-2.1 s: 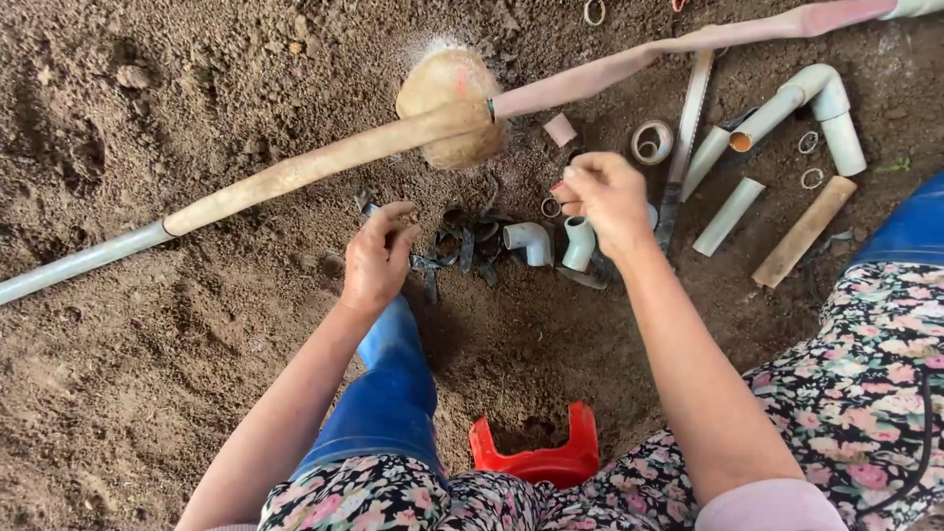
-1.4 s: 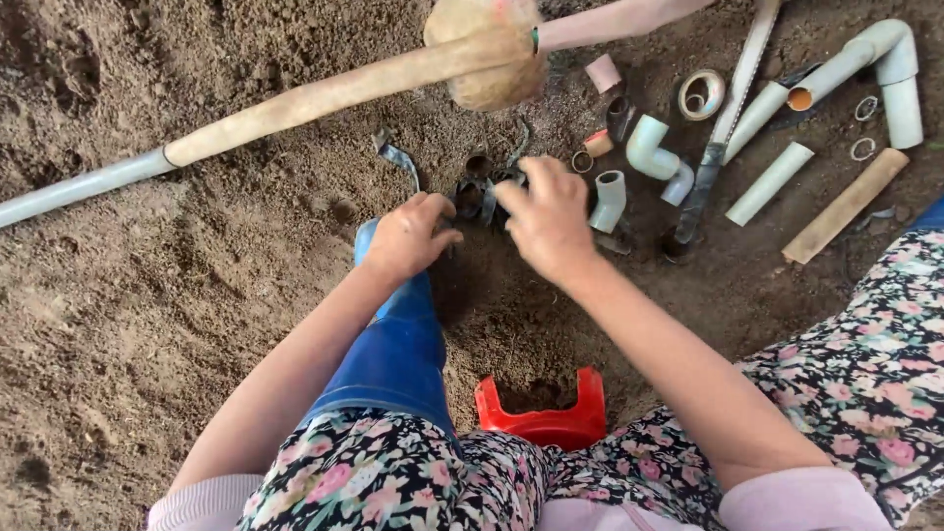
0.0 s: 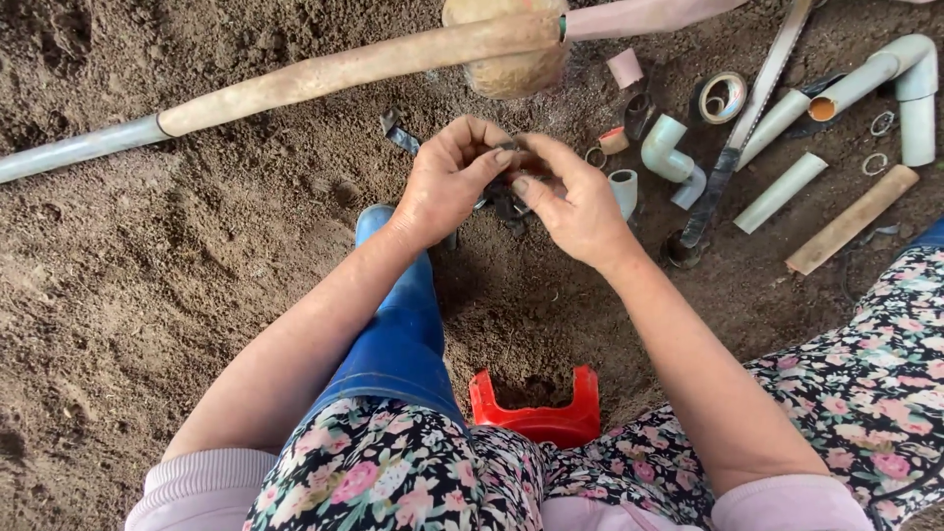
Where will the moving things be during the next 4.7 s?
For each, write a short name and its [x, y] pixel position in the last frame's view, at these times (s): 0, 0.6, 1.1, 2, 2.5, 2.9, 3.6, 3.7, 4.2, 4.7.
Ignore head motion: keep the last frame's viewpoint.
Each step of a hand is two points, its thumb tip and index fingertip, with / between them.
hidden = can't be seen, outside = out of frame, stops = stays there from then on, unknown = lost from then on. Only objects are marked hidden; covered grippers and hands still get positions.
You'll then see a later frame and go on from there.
black rubber strip: [504, 174] [476, 168] [449, 188] [504, 216] [512, 188] [522, 164] [570, 142] [572, 139] [593, 117] [568, 162]
left hand: [512, 151]/[510, 142] [476, 125]/[469, 126] [413, 128]/[410, 135] [487, 214]/[494, 184] [504, 179]/[510, 168] [492, 169]/[493, 161] [506, 184]/[509, 177] [504, 183]/[505, 169] [473, 171]/[462, 170] [520, 184]/[519, 138]
right hand: [517, 179]/[519, 137] [472, 223]/[470, 212] [499, 250]/[497, 249] [595, 161]/[598, 148] [493, 213]/[501, 164] [550, 157]/[533, 179] [658, 98]/[651, 130] [664, 93]/[659, 125] [724, 75]/[727, 94] [614, 141]/[616, 177]

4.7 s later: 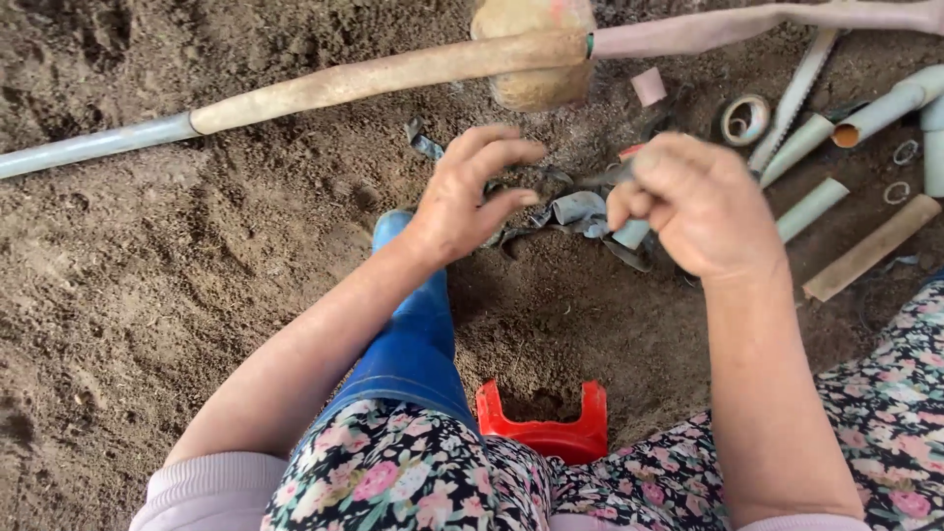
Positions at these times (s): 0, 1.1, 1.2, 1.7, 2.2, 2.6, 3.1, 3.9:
black rubber strip: [587, 178] [576, 162] [580, 158] [544, 175] [614, 151] [592, 166] [580, 154] [594, 147]
left hand: [538, 197]/[539, 152] [522, 193]/[524, 162] [525, 184]/[524, 165] [531, 179]/[532, 188] [526, 150]/[515, 158] [550, 191]/[539, 170] [550, 173]/[541, 146] [569, 182]/[558, 143]
right hand: [635, 160]/[635, 196] [639, 155]/[637, 151] [644, 153]/[643, 150] [551, 174]/[545, 195] [583, 156]/[584, 144] [576, 160]/[582, 150] [548, 163]/[560, 145] [584, 136]/[584, 135]

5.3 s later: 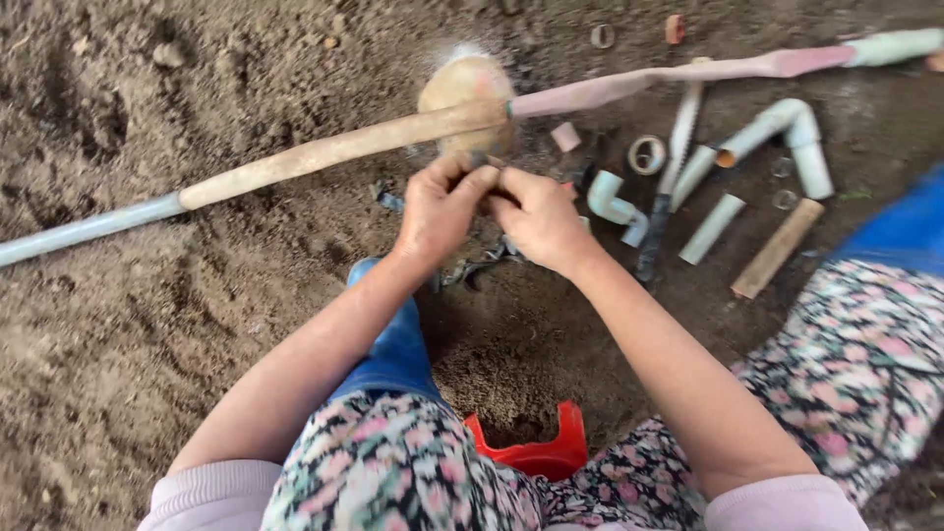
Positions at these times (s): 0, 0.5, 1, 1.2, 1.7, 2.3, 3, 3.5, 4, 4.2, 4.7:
black rubber strip: [487, 165] [492, 159] [498, 152] [501, 150] [470, 183] [454, 156] [455, 151] [480, 165] [504, 184] stops
pink hose with pale green end: [708, 71] [708, 71] [708, 71] [708, 71] [721, 77] [715, 85] [722, 84] [726, 81] [719, 71] [718, 76] [715, 78]
tan hose joined to gray pipe: [339, 148] [339, 148] [339, 148] [339, 148] [339, 148] [339, 148] [326, 154] [319, 172] [328, 171] stops
left hand: [489, 168]/[490, 163] outside [574, 25]/[537, 8] [478, 123]/[472, 116] [462, 166]/[460, 175] [441, 136]/[440, 143] [459, 139]/[459, 149] [502, 143]/[493, 145] [504, 142]/[504, 147] stops
right hand: [483, 193]/[483, 195] [584, 136]/[613, 156] [777, 13]/[800, 29] [664, 81]/[678, 78] [541, 100]/[539, 68] [516, 128]/[525, 121] [531, 131]/[537, 124] [528, 138]/[533, 129] [528, 150]/[531, 137] [531, 154]/[535, 138] [524, 147]/[523, 129]

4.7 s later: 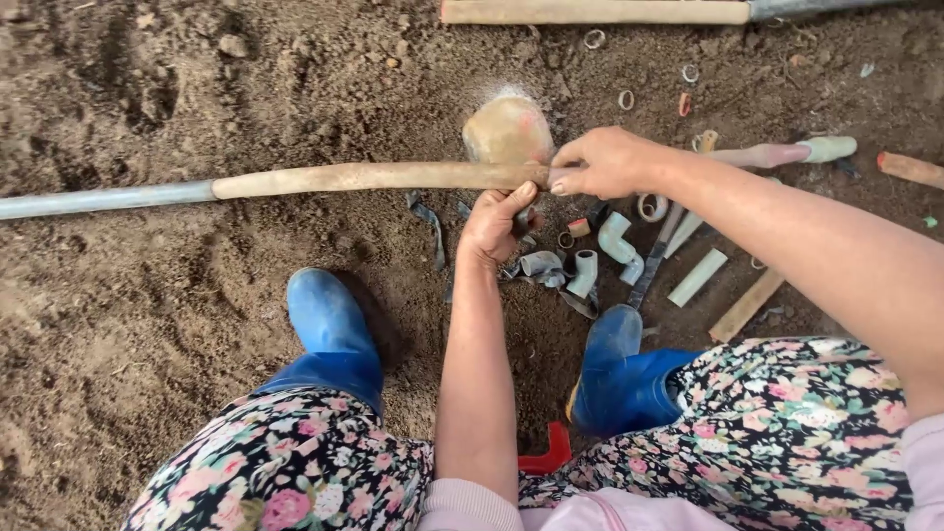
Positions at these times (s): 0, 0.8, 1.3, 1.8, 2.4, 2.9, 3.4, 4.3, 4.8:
black rubber strip: [525, 218] [530, 213] [527, 194] [536, 191] [550, 193] [551, 189] [549, 191] [554, 199] [553, 208]
pink hose with pale green end: [726, 156] [737, 158] [742, 162] [747, 159] [748, 159] [757, 159] [761, 159] [745, 168] [732, 166]
tan hose joined to gray pipe: [373, 176] [376, 168] [374, 170] [372, 168] [372, 169] [373, 166] [373, 168] [383, 168] [388, 161]
left hand: [539, 180]/[537, 185] [546, 175]/[546, 173] [535, 168]/[525, 168] [556, 171]/[546, 169] [549, 162]/[540, 154] [550, 160]/[530, 149] [551, 170]/[532, 156] [548, 171]/[546, 169] [559, 179]/[554, 181]
right hand: [554, 185]/[553, 169] [555, 184]/[547, 163] [555, 184]/[547, 164] [554, 179]/[543, 162] [555, 182]/[546, 163] [556, 171]/[547, 152] [560, 174]/[549, 148] [564, 181]/[558, 165] [561, 178]/[562, 162]

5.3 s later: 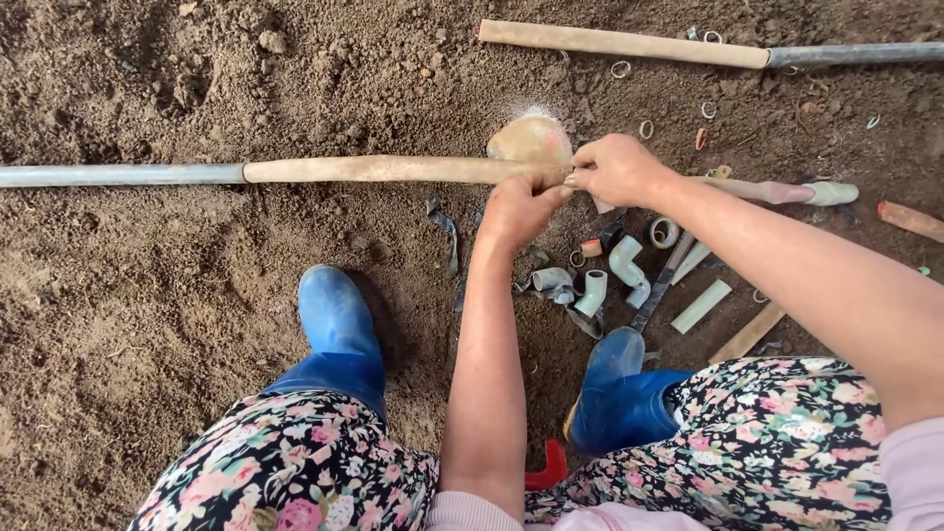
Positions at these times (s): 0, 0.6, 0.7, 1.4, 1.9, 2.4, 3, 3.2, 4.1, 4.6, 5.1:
black rubber strip: [565, 184] [555, 182] [557, 180] [549, 184] [549, 181] [560, 167] [557, 162] [549, 174] [569, 186] stops
pink hose with pale green end: [729, 187] [746, 191] [745, 191] [741, 194] [736, 197] [735, 196] [758, 193] [753, 193] [783, 199] stops
tan hose joined to gray pipe: [398, 168] [396, 175] [395, 173] [395, 175] [392, 181] [391, 183] [378, 182] [369, 191] [395, 185] [395, 195] [397, 184]
left hand: [574, 191]/[568, 200] [560, 166]/[559, 176] [559, 162]/[559, 172] [517, 206]/[522, 211] [543, 200]/[543, 212] [554, 226]/[551, 227] [544, 181]/[517, 133] [566, 170]/[541, 132] [580, 215]/[575, 232] [588, 219]/[581, 227] [592, 218]/[590, 226]
right hand: [571, 186]/[567, 180] [572, 204]/[564, 189] [571, 203]/[566, 188] [563, 193]/[571, 194] [564, 201]/[577, 204] [562, 199]/[574, 202] [558, 191]/[568, 195] [555, 194]/[564, 200] [570, 185]/[571, 178] stops

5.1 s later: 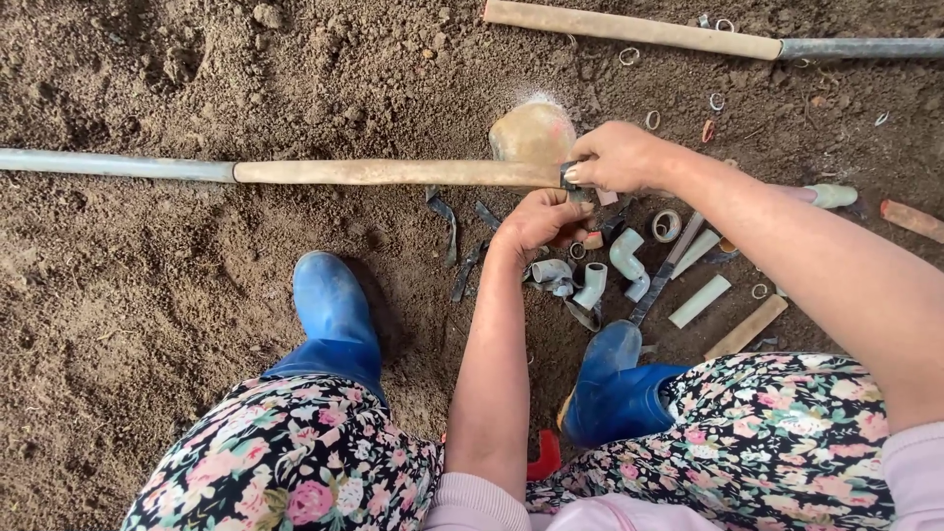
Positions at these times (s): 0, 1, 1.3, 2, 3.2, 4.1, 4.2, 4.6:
pink hose with pale green end: [785, 192] [766, 199] [770, 199] [646, 205] [726, 193] [726, 151] stops
left hand: [592, 209]/[589, 217] [563, 161]/[563, 177] [542, 167]/[538, 183] [582, 180]/[568, 175] [571, 172]/[566, 173] [563, 176]/[565, 178] [563, 175]/[564, 177] [546, 163]/[552, 153]
right hand: [569, 173]/[566, 166] [566, 184]/[561, 187] [568, 171]/[566, 179] [561, 171]/[569, 171] [649, 211]/[648, 186] [591, 208]/[588, 184] [589, 208]/[586, 183] [562, 165]/[562, 160]

